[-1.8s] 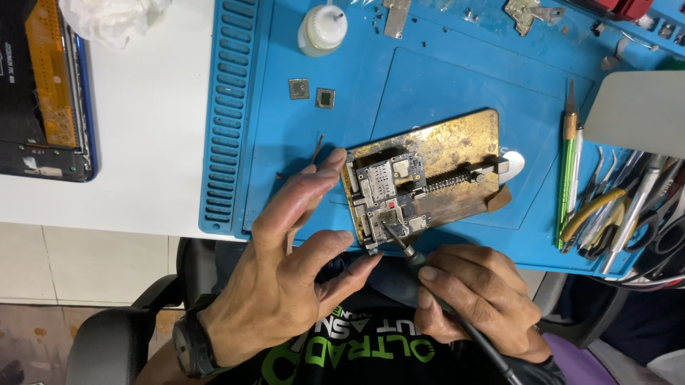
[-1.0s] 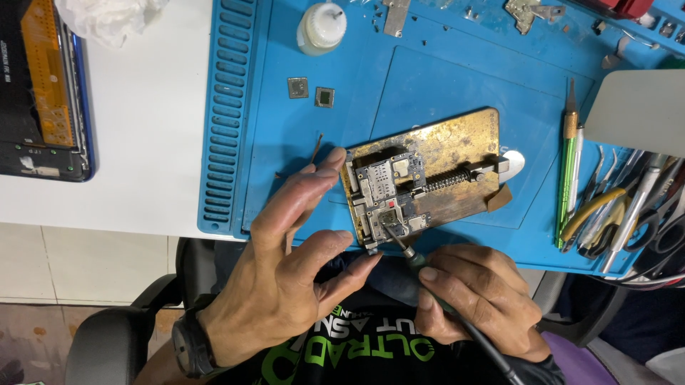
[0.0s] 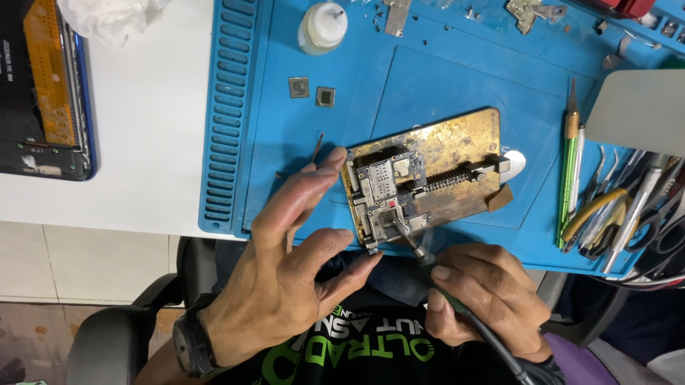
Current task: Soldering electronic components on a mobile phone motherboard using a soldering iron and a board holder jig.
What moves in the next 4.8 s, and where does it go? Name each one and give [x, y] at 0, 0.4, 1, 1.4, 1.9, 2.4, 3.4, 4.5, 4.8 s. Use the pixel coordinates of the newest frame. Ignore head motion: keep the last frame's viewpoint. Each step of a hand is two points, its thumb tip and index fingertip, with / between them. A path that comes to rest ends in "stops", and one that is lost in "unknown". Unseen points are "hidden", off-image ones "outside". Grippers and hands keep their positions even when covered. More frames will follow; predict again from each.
green-handled soldering iron: [448, 288] [523, 306] [525, 303] [484, 287] [483, 282] [488, 291] [461, 285] [460, 279] [462, 279]
brass holder jig with clamped motherboard: [423, 178] [424, 181] [426, 169] [390, 152] [381, 155] [411, 144] [379, 190] [370, 193] [369, 195]
left hand: [373, 272]/[356, 226] [389, 268]/[346, 191] [406, 259]/[384, 249] [416, 254]/[397, 270] [408, 265]/[389, 268] [411, 213]/[421, 199] [369, 213]/[375, 214] [374, 263]/[377, 247] [372, 269]/[375, 251]
right hand: [434, 294]/[439, 270] [511, 311]/[528, 288] [515, 305]/[520, 282] [470, 288]/[481, 273] [466, 280]/[478, 268] [481, 291]/[490, 275] [445, 291]/[467, 270] [442, 284]/[466, 265] [443, 284]/[467, 264]

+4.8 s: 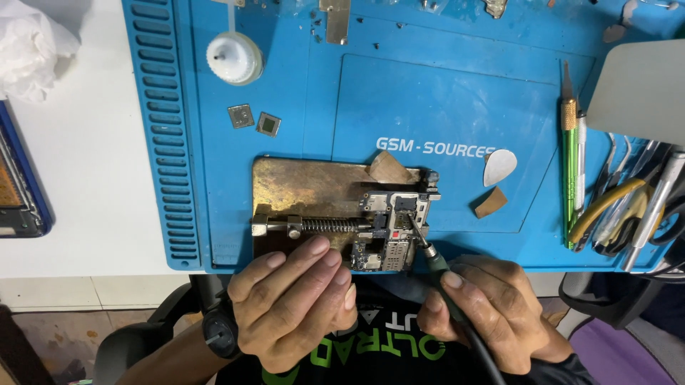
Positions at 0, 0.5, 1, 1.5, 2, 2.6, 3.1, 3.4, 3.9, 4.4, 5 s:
left hand: [347, 297]/[349, 278] [349, 298]/[351, 278] [349, 299]/[351, 278] [350, 300]/[352, 280] [361, 297]/[351, 267] stops

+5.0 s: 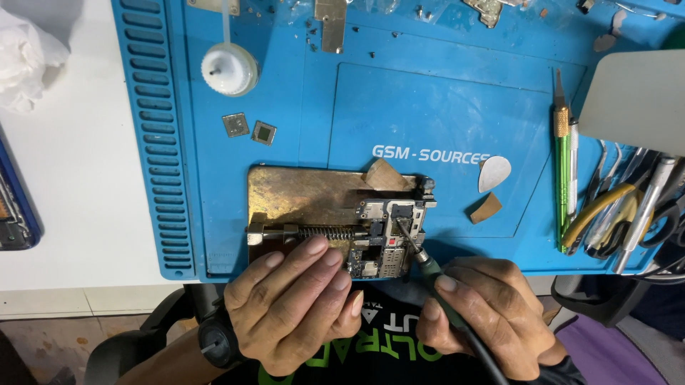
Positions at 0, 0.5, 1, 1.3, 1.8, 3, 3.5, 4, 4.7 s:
green-handled soldering iron: [447, 298] [445, 298] [446, 298] [444, 303] [444, 302] [456, 299] [553, 345] [503, 354] [454, 307]
brass holder jig with clamped motherboard: [335, 222] [334, 224] [334, 223] [334, 223] [334, 222] [337, 224] [339, 246] [370, 301] [381, 262]
left hand: [360, 306]/[350, 278] [358, 305]/[350, 279] [360, 305]/[350, 279] [359, 306]/[349, 278] [360, 305]/[350, 278] [360, 304]/[352, 275] [271, 253]/[291, 245] [335, 355]/[337, 346] [359, 315]/[367, 308]
right hand: [427, 306]/[442, 281] [428, 302]/[443, 280] [431, 299]/[442, 278] [429, 303]/[441, 281] [431, 302]/[442, 281] [436, 303]/[453, 278] [530, 333]/[561, 324] [479, 358]/[494, 313] [444, 313]/[454, 290]

